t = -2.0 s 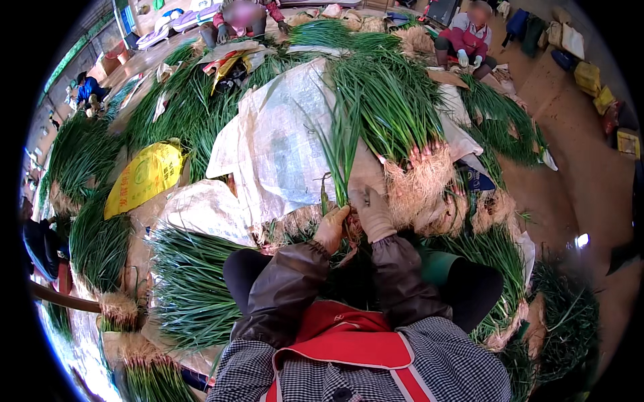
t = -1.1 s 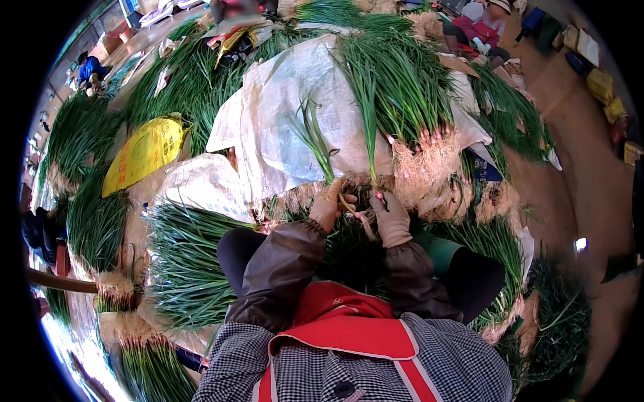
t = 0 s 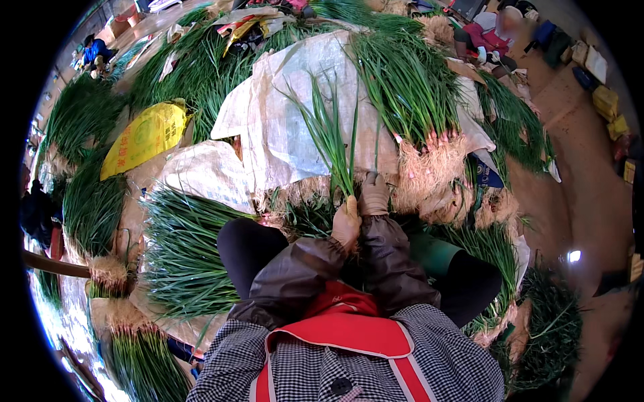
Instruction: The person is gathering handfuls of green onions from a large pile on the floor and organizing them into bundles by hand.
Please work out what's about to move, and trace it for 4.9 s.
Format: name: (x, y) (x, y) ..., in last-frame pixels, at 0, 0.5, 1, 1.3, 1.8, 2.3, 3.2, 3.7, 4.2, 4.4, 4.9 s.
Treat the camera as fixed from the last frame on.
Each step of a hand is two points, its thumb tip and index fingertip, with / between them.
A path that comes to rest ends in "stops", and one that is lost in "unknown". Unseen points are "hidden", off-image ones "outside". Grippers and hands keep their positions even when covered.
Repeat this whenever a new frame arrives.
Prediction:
bunch of green onions: (338, 161) (355, 166) (364, 173) (364, 172) (356, 169) (340, 159) (347, 149) (360, 148) (356, 156) (359, 148) (330, 137)
left hand: (353, 197)/(358, 209) (359, 200)/(377, 216) (365, 204)/(375, 226) (362, 207)/(372, 228) (359, 206)/(364, 221) (358, 192)/(361, 194) (357, 176)/(367, 180) (369, 178)/(375, 192) (353, 179)/(376, 196) (352, 168)/(384, 187) (346, 157)/(359, 163)
right hand: (370, 174)/(370, 178) (367, 191)/(367, 192) (368, 198)/(368, 193) (380, 189)/(385, 194) (362, 174)/(352, 178) (373, 206)/(385, 206) (370, 191)/(373, 190) (375, 216)/(377, 215) (377, 168)/(377, 167) (406, 133)/(415, 135) (528, 230)/(529, 230)

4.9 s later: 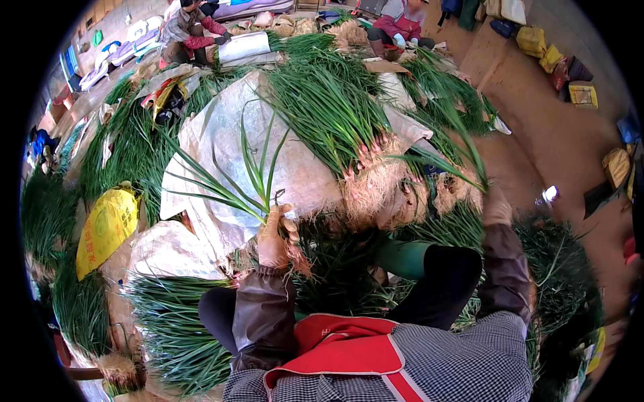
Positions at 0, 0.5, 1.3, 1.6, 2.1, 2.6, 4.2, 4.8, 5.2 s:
bunch of green onions: (254, 196) (269, 194) (249, 201) (261, 199) (261, 207) (266, 206) (261, 210) (254, 206) (257, 206)
left hand: (275, 209)/(290, 210) (295, 221)/(308, 220) (279, 220)/(291, 217) (291, 218)/(301, 217) (296, 223)/(302, 223) (299, 221)/(305, 225) (288, 223)/(301, 222) (279, 224)/(287, 234) (293, 222)/(301, 224)
right hand: (486, 195)/(488, 194) (365, 154)/(374, 120) (336, 158)/(338, 148) (329, 186)/(338, 185) (308, 203)/(319, 198) (322, 197)/(328, 193) (313, 240)/(305, 228) (283, 210)/(285, 211) (331, 248)/(335, 246)

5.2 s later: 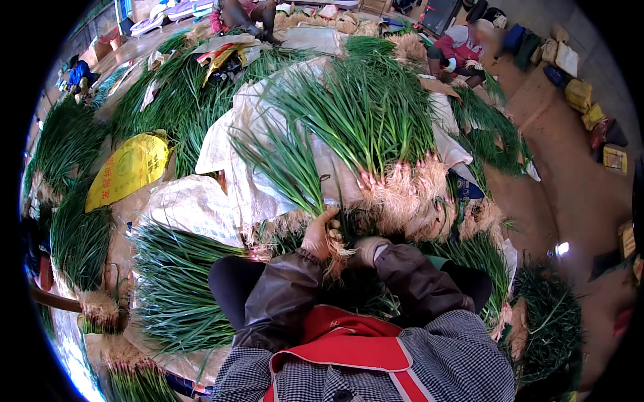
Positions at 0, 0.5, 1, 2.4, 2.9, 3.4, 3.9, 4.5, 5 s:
bunch of green onions: (301, 183) (308, 181) (296, 182) (314, 185) (321, 189) (328, 191) (322, 191) (330, 189) (322, 191)
left hand: (332, 208)/(338, 211) (338, 208)/(348, 212) (321, 205)/(336, 212) (342, 213)/(352, 213) (342, 219)/(353, 219) (341, 219)/(351, 219) (347, 222)/(357, 225) (351, 220)/(363, 225) (346, 223)/(359, 235)
right hand: (358, 243)/(361, 242) (348, 215)/(354, 210) (327, 206)/(322, 205) (372, 217)/(376, 208) (355, 194)/(348, 185) (355, 191)/(357, 186) (390, 169)/(387, 177) (372, 255)/(374, 252) (361, 211)/(366, 210)

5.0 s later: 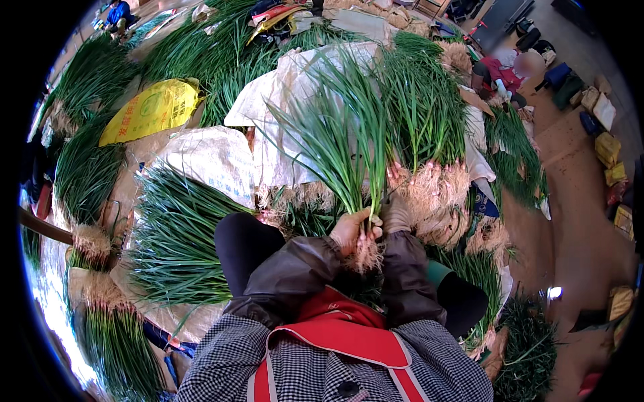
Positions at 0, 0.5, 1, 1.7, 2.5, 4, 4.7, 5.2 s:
bunch of green onions: (349, 171) (341, 159) (325, 156) (341, 164) (336, 165) (337, 165) (347, 150) (346, 157)
left hand: (365, 208)/(375, 222) (358, 207)/(364, 202) (359, 186)/(366, 193) (363, 198)/(368, 204) (355, 201)/(358, 210) (363, 214)/(361, 226) (372, 194)/(372, 196) (367, 204)/(367, 200)
right hand: (380, 200)/(385, 200) (330, 193)/(340, 187) (404, 242)/(407, 237) (363, 220)/(368, 204) (360, 178)/(364, 180) (367, 193)/(372, 192) (390, 199)/(396, 197) (404, 180)/(417, 177)

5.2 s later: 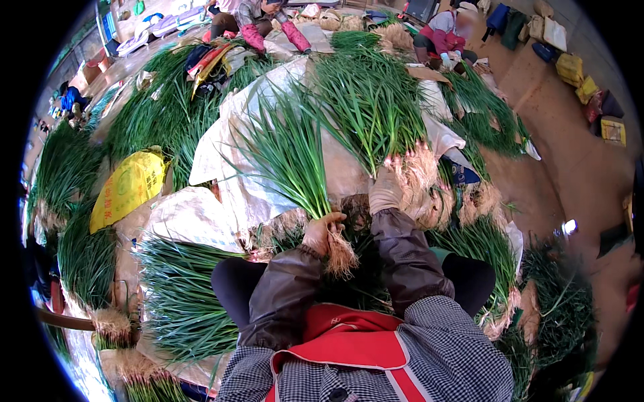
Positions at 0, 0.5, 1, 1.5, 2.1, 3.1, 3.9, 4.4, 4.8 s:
bunch of green onions: (304, 179) (302, 178) (307, 185) (308, 186) (320, 187) (328, 193) (306, 178) (293, 179) (297, 182)
left hand: (338, 216)/(338, 212) (333, 210)/(335, 209) (339, 215)/(345, 216) (341, 215)/(345, 222) (347, 219)/(351, 223) (355, 226)/(363, 227) (338, 210)/(343, 207) (324, 214)/(332, 212) (322, 217)/(327, 214)
right hand: (370, 180)/(382, 173) (363, 177)/(368, 171) (343, 205)/(351, 192) (351, 182)/(346, 191) (382, 187)/(382, 187) (368, 213)/(364, 210) (506, 234)/(512, 231) (422, 125)/(431, 122) (424, 132)/(432, 133)

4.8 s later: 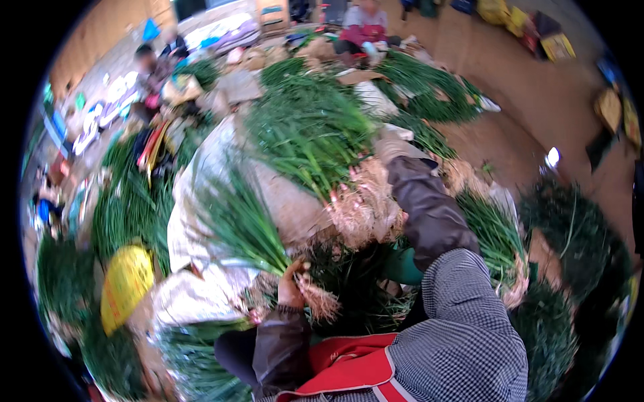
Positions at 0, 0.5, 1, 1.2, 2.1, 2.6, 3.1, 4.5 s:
bunch of green onions: (258, 241) (258, 241) (257, 242) (264, 237) (260, 249) (273, 241) (280, 246) (285, 252)
left hand: (292, 265)/(297, 260) (298, 267)/(303, 262) (299, 266)/(305, 262) (305, 264)/(312, 260) (300, 272)/(306, 268) (312, 266)/(314, 255) (315, 262)/(323, 258) (317, 267)/(324, 272)
right hand: (363, 142)/(372, 139) (400, 124)/(404, 113) (384, 152)/(391, 141) (376, 157)/(384, 146) (388, 153)/(393, 152) (367, 153)/(367, 150) (335, 263)/(329, 261) (330, 242)/(334, 244)

